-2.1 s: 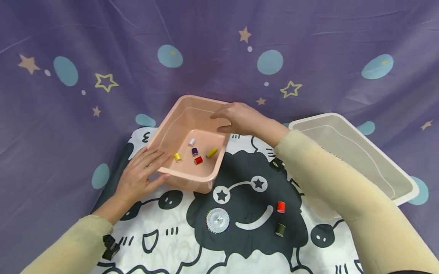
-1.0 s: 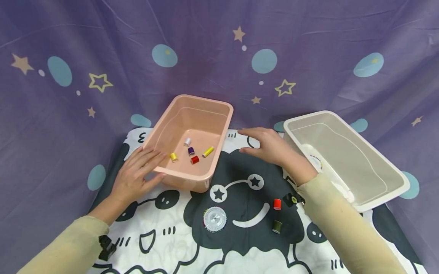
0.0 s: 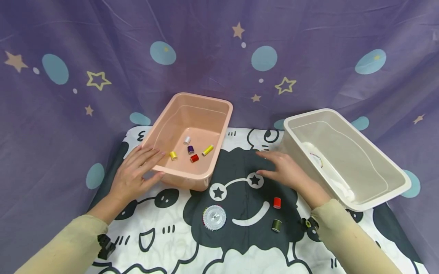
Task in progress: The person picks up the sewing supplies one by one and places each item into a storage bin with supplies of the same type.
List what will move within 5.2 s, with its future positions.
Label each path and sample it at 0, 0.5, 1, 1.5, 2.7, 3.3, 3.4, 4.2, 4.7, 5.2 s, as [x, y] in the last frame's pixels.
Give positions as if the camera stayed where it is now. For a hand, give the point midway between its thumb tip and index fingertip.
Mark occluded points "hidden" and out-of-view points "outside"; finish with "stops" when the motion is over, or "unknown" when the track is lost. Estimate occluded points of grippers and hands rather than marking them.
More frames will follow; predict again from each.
orange thread spool: [277, 202] [277, 202] [277, 202] [277, 202] [277, 202] [275, 200] [273, 197] [258, 178] [250, 162] [239, 150]
right hand: [252, 163] [257, 172] [263, 177] [267, 189] [270, 199] [267, 198] [265, 196] [252, 178] [243, 163] [233, 150]

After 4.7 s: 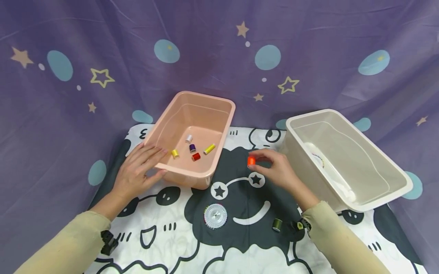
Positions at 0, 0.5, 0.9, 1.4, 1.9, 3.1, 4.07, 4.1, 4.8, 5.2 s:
orange thread spool: [252, 161] [242, 148] [231, 136] [218, 126] [207, 118] [186, 117] [201, 136] stops
right hand: [245, 162] [235, 148] [225, 137] [211, 126] [201, 119] [182, 122] [188, 127] [188, 127] [200, 125] [214, 125]

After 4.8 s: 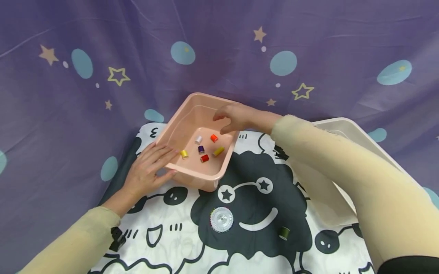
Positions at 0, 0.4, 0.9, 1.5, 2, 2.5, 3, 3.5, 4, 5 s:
right hand: [211, 128] [226, 128] [244, 139] [256, 158] [259, 172] [263, 184] [268, 195] [272, 203] [274, 212] [276, 226]

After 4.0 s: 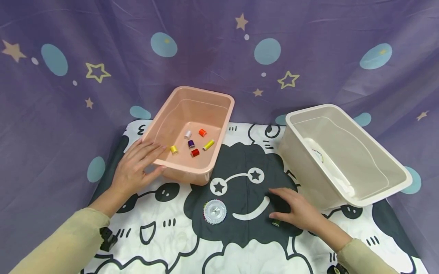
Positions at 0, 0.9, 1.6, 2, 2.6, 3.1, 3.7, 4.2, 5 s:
dark green thread spool: [276, 222] [277, 218] [275, 214] [269, 205] [256, 183] [248, 165] [230, 141] [213, 132] [190, 126]
right hand: [265, 203] [267, 216] [266, 214] [260, 205] [248, 185] [239, 165] [222, 143] [205, 135] [180, 130]

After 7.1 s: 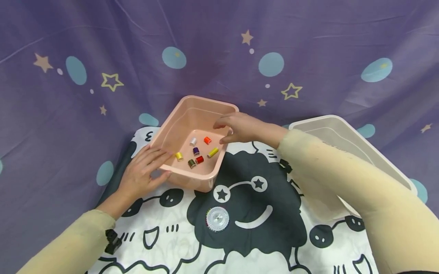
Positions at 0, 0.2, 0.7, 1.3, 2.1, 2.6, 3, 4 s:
left hand: [166, 163] [166, 163] [166, 164] [170, 162] [197, 182] [214, 203] [225, 219] [228, 220]
right hand: [211, 137] [217, 137] [228, 141] [246, 144] [273, 144] [291, 141] [309, 143] [349, 149]

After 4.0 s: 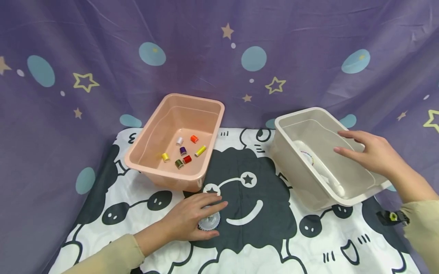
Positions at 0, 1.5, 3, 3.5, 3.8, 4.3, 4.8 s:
left hand: [217, 220] [208, 219] [206, 219] [207, 219] [207, 219] [208, 218] [211, 218]
right hand: [333, 142] [369, 162] [372, 167] [370, 168] stops

